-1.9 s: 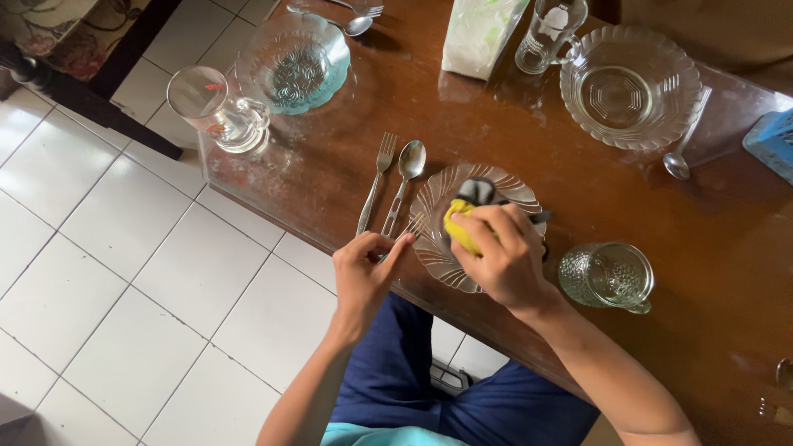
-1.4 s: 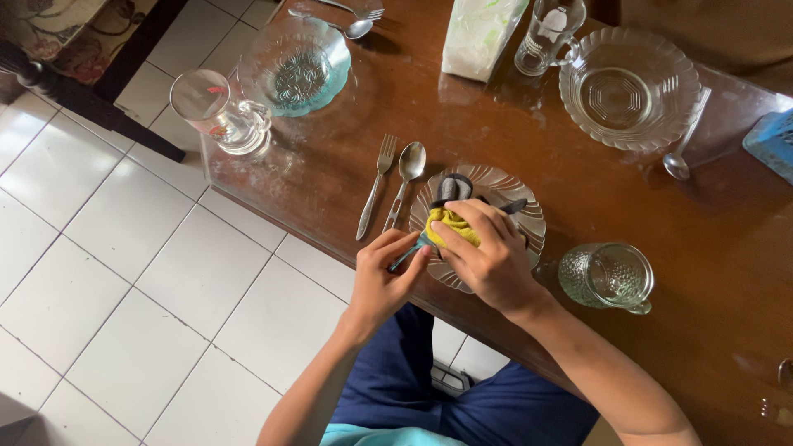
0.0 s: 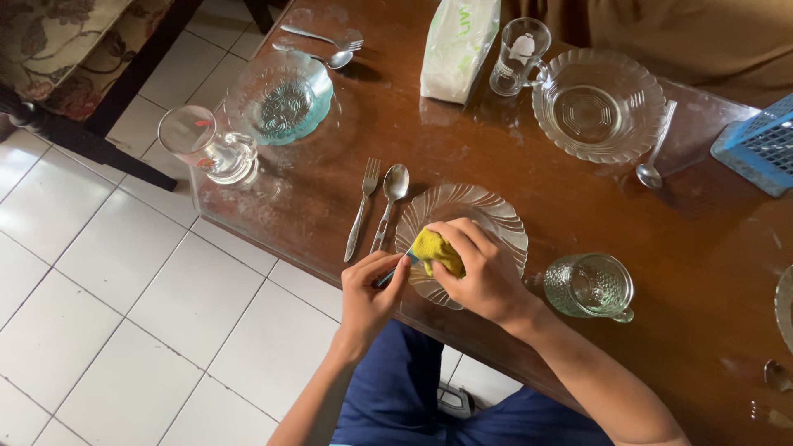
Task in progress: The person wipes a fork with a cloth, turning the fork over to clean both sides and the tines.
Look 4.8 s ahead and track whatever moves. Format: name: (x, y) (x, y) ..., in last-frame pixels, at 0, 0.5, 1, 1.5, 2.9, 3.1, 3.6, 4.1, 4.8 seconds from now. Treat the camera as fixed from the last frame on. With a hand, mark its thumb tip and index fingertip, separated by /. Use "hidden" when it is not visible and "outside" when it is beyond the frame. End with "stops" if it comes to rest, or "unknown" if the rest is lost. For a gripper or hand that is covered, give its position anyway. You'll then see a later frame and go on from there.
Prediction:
metal fork: (408, 260) (406, 258) (419, 260) (419, 252) (402, 230) (373, 220) (370, 231) (402, 234) (375, 234)
yellow and gray cloth: (436, 249) (456, 247) (442, 248) (433, 247) (442, 260) (440, 261) (443, 251) (446, 264) (446, 248)
left hand: (408, 259)/(407, 257) (406, 263)/(409, 238) (423, 264)/(423, 248) (421, 257)/(423, 237) (388, 221)/(386, 210) (351, 213)/(348, 204) (347, 222)/(342, 211) (411, 244)/(417, 233) (378, 250)/(373, 226)
right hand: (433, 261)/(430, 227) (451, 243)/(457, 220) (449, 247)/(441, 223) (431, 260)/(429, 235) (422, 261)/(428, 245) (423, 264)/(427, 251) (421, 257)/(432, 230) (430, 265)/(428, 254) (453, 256)/(457, 225)

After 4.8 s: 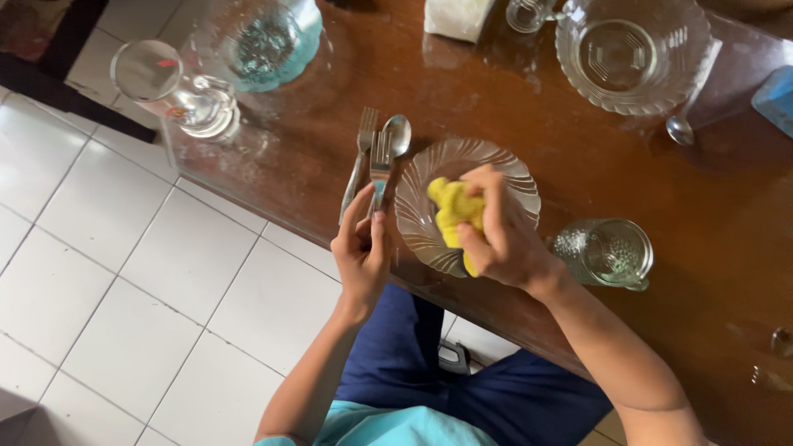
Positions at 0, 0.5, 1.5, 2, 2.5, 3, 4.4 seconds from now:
metal fork: (377, 198) (421, 219) (423, 223) (426, 204) (427, 206) (417, 211) (397, 190)
yellow and gray cloth: (457, 214) (457, 216) (465, 212) (443, 216) (441, 223) (449, 212) (464, 186)
left hand: (380, 217)/(373, 190) (416, 234)/(413, 218) (419, 239)/(420, 216) (409, 229)/(414, 215) (411, 227)/(415, 221) (409, 226)/(417, 209) (404, 219)/(395, 198)
right hand: (464, 223)/(470, 188) (443, 220)/(438, 203) (448, 216)/(445, 191) (435, 232)/(420, 216) (434, 234)/(419, 210) (445, 223)/(427, 198) (463, 193)/(471, 168)

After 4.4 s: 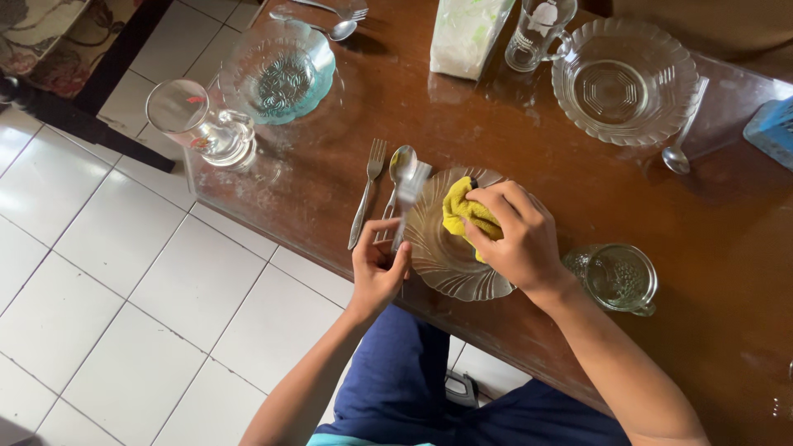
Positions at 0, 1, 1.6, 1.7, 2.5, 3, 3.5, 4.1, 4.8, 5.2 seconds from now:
metal fork: (403, 217) (426, 236) (430, 232) (433, 227) (431, 242) (431, 235) (423, 233) (427, 239) (435, 240) (435, 240)
yellow and gray cloth: (467, 214) (464, 227) (437, 228) (433, 232) (459, 222) (471, 211) (447, 224) (456, 216) (463, 236) (466, 240)
left hand: (409, 245)/(401, 224) (420, 249)/(425, 236) (417, 248)/(422, 242) (417, 246)/(420, 244) (418, 260)/(427, 242) (410, 265)/(426, 240) (411, 252)/(419, 240) (421, 254)/(424, 254) (425, 259)/(425, 244) (431, 264)/(433, 243)
right hand: (466, 221)/(473, 197) (464, 226)/(477, 187) (442, 248)/(437, 234) (436, 245)/(431, 232) (455, 242)/(456, 236) (461, 225)/(468, 213) (436, 260)/(431, 232) (450, 230)/(451, 204) (462, 223)/(468, 200) (459, 223)/(468, 204)

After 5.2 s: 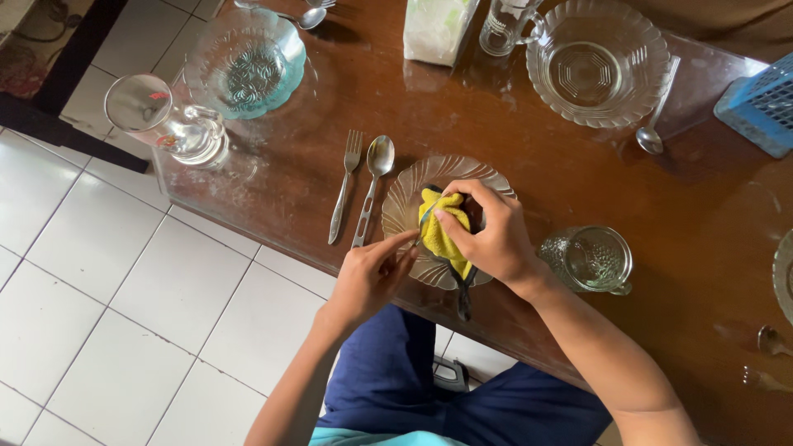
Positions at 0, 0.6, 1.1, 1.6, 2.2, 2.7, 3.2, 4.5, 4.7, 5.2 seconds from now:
metal fork: (418, 230) (396, 236) (391, 206) (370, 209) (373, 203) (363, 202) (364, 192) (350, 204) (373, 203) (421, 234)
yellow and gray cloth: (447, 229) (455, 215) (424, 226) (416, 226) (412, 224) (426, 239) (423, 244) (425, 238) (434, 224) (447, 223)
left hand: (414, 255)/(416, 233) (398, 236)/(398, 227) (399, 215)/(396, 205) (369, 207)/(367, 198) (374, 205)/(374, 197) (374, 208)/(379, 203) (393, 216)/(380, 186) (351, 221)/(345, 191) (366, 230)/(364, 205) (412, 250)/(412, 234)
right hand: (440, 212)/(448, 193) (457, 195)/(490, 168) (422, 238)/(413, 207) (422, 252)/(403, 240) (412, 248)/(401, 231) (425, 234)/(426, 214) (420, 239)/(419, 219) (422, 239)/(429, 224) (436, 217)/(445, 202) (448, 205)/(457, 196)

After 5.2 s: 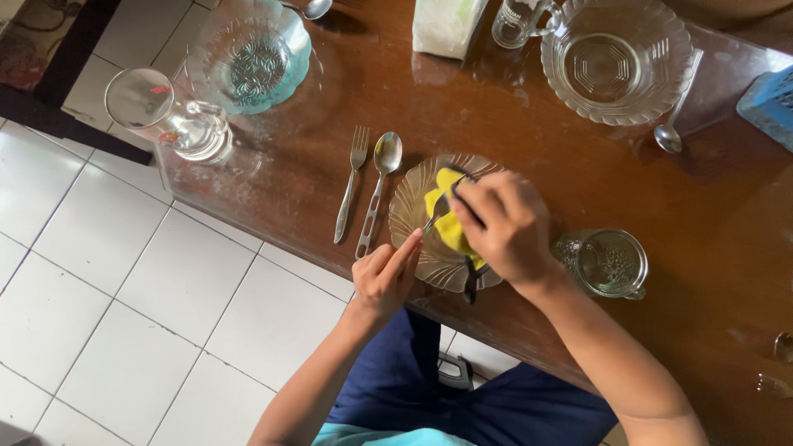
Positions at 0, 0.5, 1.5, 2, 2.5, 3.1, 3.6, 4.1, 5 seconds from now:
metal fork: (426, 228) (427, 225) (406, 214) (418, 223) (419, 220) (414, 212) (414, 220) (408, 221) (423, 221)
yellow and gray cloth: (454, 218) (463, 218) (441, 214) (447, 215) (450, 211) (457, 208) (457, 208) (468, 204) (428, 230)
left hand: (417, 244)/(417, 228) (421, 238)/(415, 223) (397, 231)/(399, 210) (407, 236)/(414, 218) (406, 234)/(412, 215) (400, 232)/(406, 214) (405, 238)/(406, 218) (405, 236)/(400, 221) (411, 239)/(409, 231)
right hand: (454, 199)/(464, 190) (456, 197)/(473, 169) (444, 219)/(447, 191) (444, 231)/(428, 205) (445, 217)/(435, 188) (461, 203)/(470, 161) (458, 209)/(462, 164) (464, 196)/(481, 157) (428, 240)/(413, 215)

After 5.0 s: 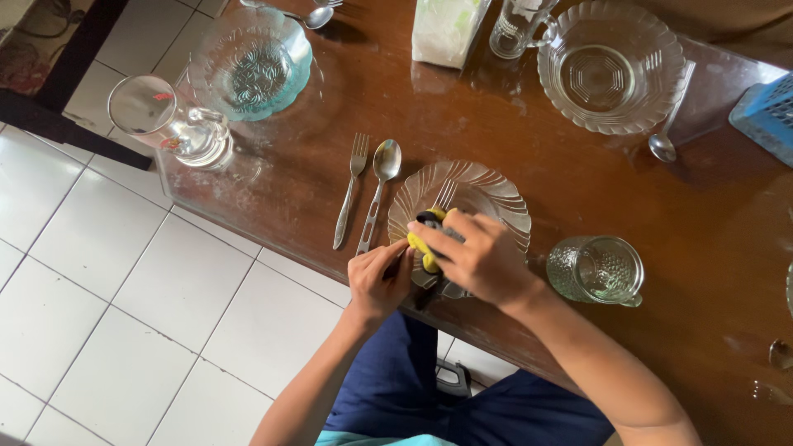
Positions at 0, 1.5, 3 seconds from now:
metal fork: (423, 230) (407, 231) (415, 249)
yellow and gray cloth: (428, 239) (437, 217) (442, 226)
right hand: (428, 249)/(412, 225) (447, 238)/(437, 207) (446, 243)/(443, 222)

